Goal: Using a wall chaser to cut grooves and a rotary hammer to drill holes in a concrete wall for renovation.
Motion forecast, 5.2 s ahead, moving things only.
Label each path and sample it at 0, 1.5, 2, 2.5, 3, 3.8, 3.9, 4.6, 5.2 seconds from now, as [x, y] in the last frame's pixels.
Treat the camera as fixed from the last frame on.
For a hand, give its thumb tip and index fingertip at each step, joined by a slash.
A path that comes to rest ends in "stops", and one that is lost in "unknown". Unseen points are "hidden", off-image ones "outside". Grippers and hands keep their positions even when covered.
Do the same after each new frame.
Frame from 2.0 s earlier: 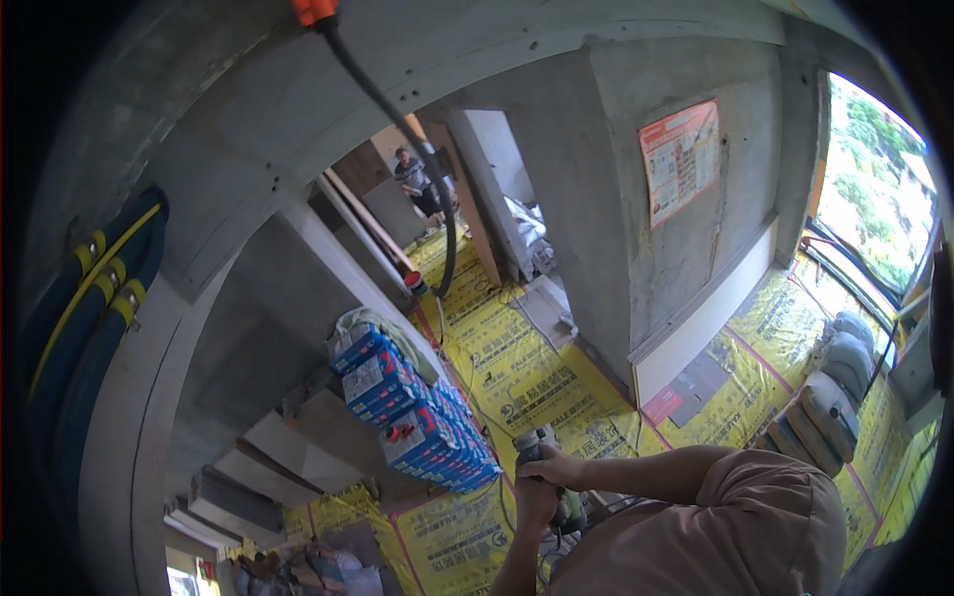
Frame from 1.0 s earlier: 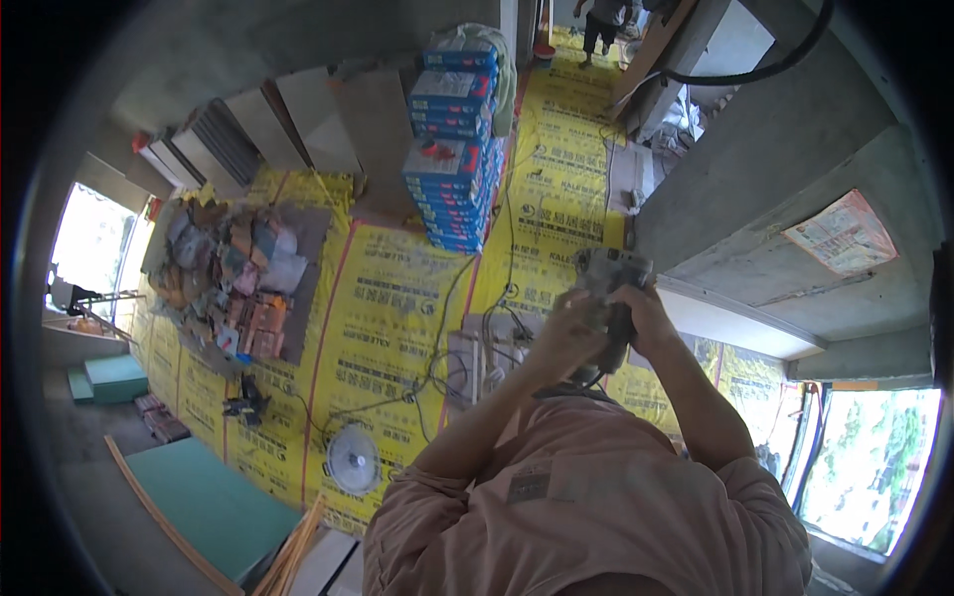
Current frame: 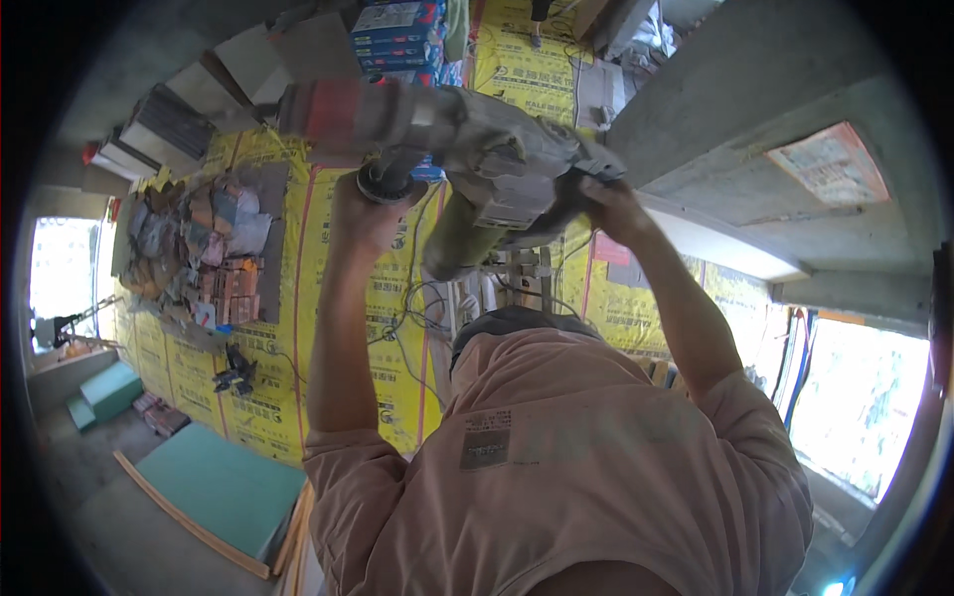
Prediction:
grey and green rotary hammer: [484, 161] [546, 256] [544, 240] [550, 227] [546, 212] [487, 214] [487, 213] [488, 217] [553, 210]
left hand: [422, 190]/[412, 188] [523, 244]/[509, 235] [550, 252]/[526, 237] [537, 229]/[513, 210] [515, 213]/[512, 209] [465, 233]/[437, 236] [462, 234]/[434, 237] [471, 240]/[442, 236] [525, 232]/[510, 221]
right hand: [583, 182]/[568, 165] [570, 250]/[559, 261] [584, 229]/[558, 252] [567, 244]/[587, 224] [566, 227]/[581, 214] [514, 214]/[515, 187] [515, 214]/[515, 186] [510, 214]/[514, 195] [581, 221]/[576, 226]

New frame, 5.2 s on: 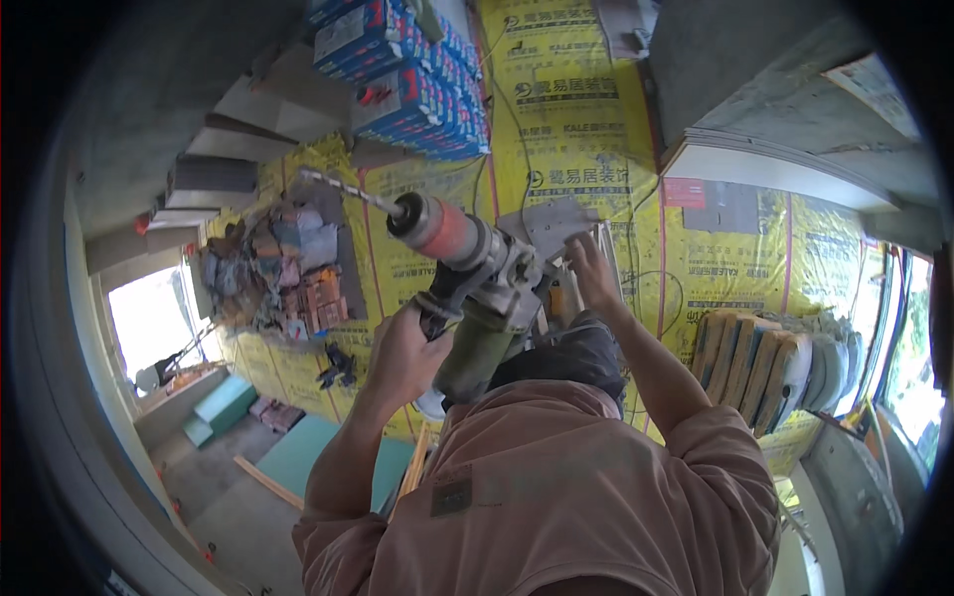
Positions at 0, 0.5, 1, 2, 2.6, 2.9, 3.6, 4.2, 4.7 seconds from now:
grey and green rotary hammer: [492, 283] [480, 293] [486, 288] [501, 280] [600, 235] [606, 247] [579, 217] [768, 157] [511, 289]
left hand: [449, 332]/[439, 314] [420, 321]/[412, 310] [429, 323]/[416, 310] [442, 308]/[428, 295] [537, 255]/[512, 248] [535, 263]/[517, 251] [530, 237]/[509, 221] [492, 172]/[454, 131] [436, 250]/[401, 234]
right hand: [567, 249]/[569, 248] [623, 278]/[632, 289] [660, 333]/[661, 345] [643, 267]/[652, 276] [735, 290]/[734, 300] [658, 249]/[660, 243] [616, 232]/[617, 216] unknown

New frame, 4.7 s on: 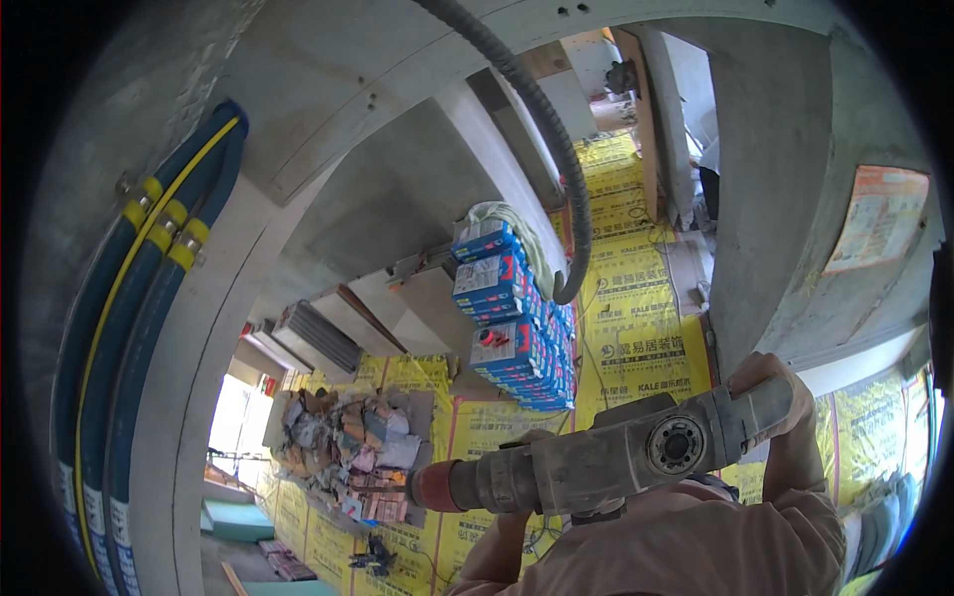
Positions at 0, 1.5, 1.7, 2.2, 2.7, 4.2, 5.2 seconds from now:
grey and green rotary hammer: [611, 459] [894, 198] [891, 191] [883, 187] [872, 178] [873, 228] [854, 220]
left hand: [563, 452]/[546, 439] [865, 174]/[855, 167] [871, 172]/[862, 169] [851, 165]/[835, 152] [838, 156]/[826, 144] [819, 181]/[814, 178] [806, 193]/[795, 187]

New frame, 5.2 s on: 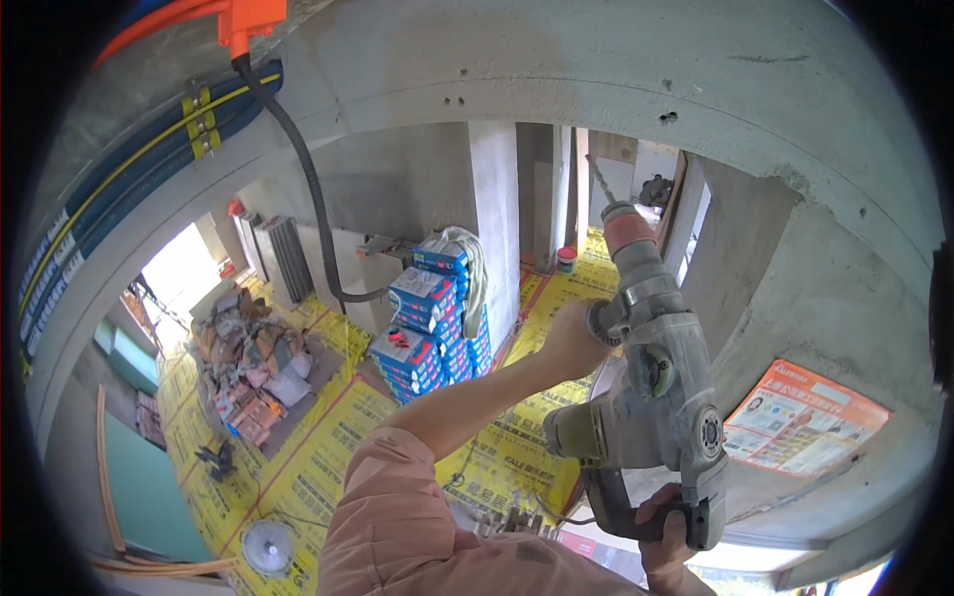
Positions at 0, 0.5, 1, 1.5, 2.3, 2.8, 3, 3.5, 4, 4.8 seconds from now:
grey and green rotary hammer: [660, 384] [613, 360] [450, 315] [465, 305] [438, 287] [450, 283] [459, 300] [482, 294] [487, 275] [497, 246]
left hand: [623, 333]/[617, 323] [572, 310]/[569, 299] [450, 273]/[458, 262] [472, 277]/[481, 267] [459, 252]/[484, 235] [468, 238]/[475, 238] [468, 254]/[465, 255] [475, 243]/[471, 239] [477, 227]/[473, 224] [478, 211]/[483, 204]
right hand: [674, 512]/[662, 497] [630, 484]/[624, 451] [393, 436]/[408, 418] [402, 427]/[426, 398] [335, 389]/[354, 375] [367, 382]/[391, 364] [396, 396]/[434, 374] [453, 388]/[461, 374] [471, 361]/[476, 349] [490, 312]/[490, 308]

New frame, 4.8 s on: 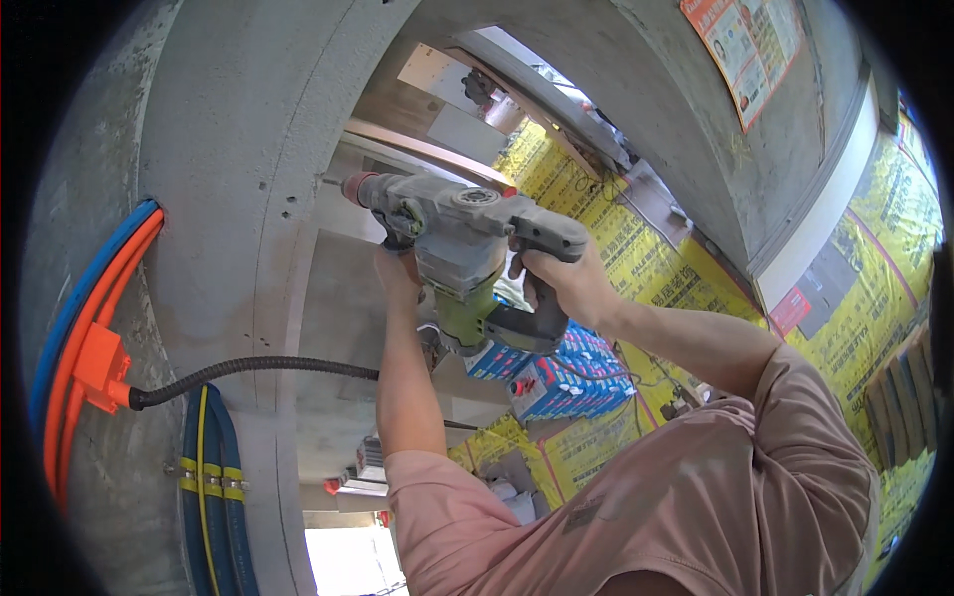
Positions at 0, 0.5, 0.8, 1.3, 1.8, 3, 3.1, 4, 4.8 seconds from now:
grey and green rotary hammer: [459, 231] [540, 292] [525, 289] [500, 279] [486, 276] [484, 234] [480, 229] [460, 219] [421, 210]
left hand: [419, 243]/[414, 236] [482, 270]/[472, 256] [468, 261]/[463, 244] [455, 255]/[453, 250] [449, 265]/[447, 253] [435, 229]/[431, 227] [432, 226]/[428, 226] [417, 232]/[415, 230] [391, 230]/[387, 234]
right hand: [526, 259]/[521, 257] [645, 394]/[620, 374] [625, 397]/[609, 383] [599, 425]/[592, 411] [584, 370]/[573, 356] [569, 293]/[558, 287] [565, 293]/[552, 282] [530, 233]/[521, 227] [479, 199]/[471, 199]

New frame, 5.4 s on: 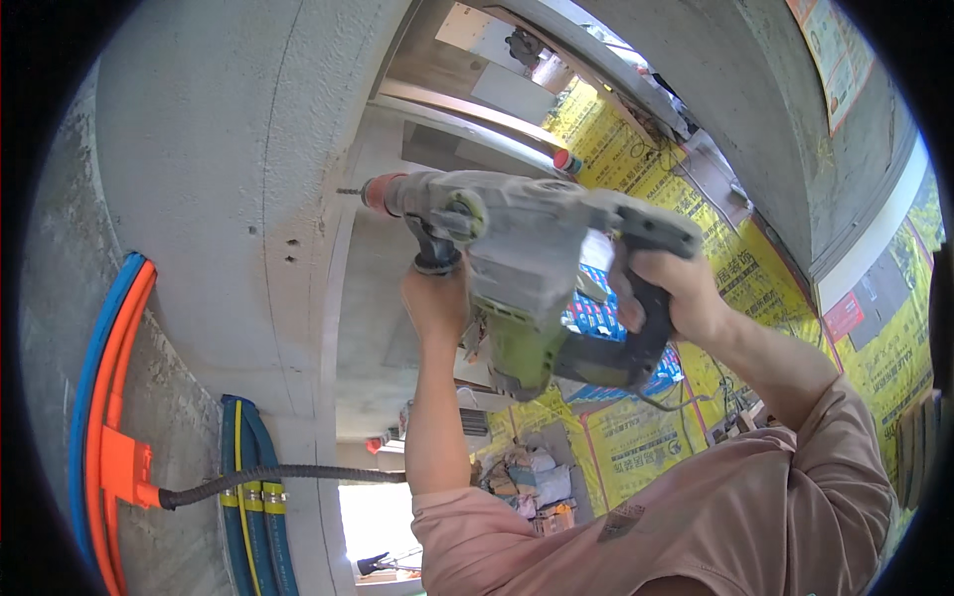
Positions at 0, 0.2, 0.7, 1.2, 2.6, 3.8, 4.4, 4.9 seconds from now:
grey and green rotary hammer: [519, 246] [480, 233] [623, 311] [630, 309] [524, 258] [629, 284] [600, 261] [576, 233]
left hand: [459, 259]/[449, 265] [433, 249]/[427, 254] [533, 277]/[520, 274] [527, 282]/[511, 282] [457, 249]/[449, 239] [538, 260]/[529, 252] [513, 243]/[502, 231] [504, 227]/[492, 217]
right hand: [637, 264]/[604, 241] [577, 241]/[568, 242] [722, 432]/[703, 425] [716, 400]/[712, 379] [614, 338]/[610, 323] [714, 365]/[706, 347] [697, 339]/[695, 325] [689, 318]/[682, 300]

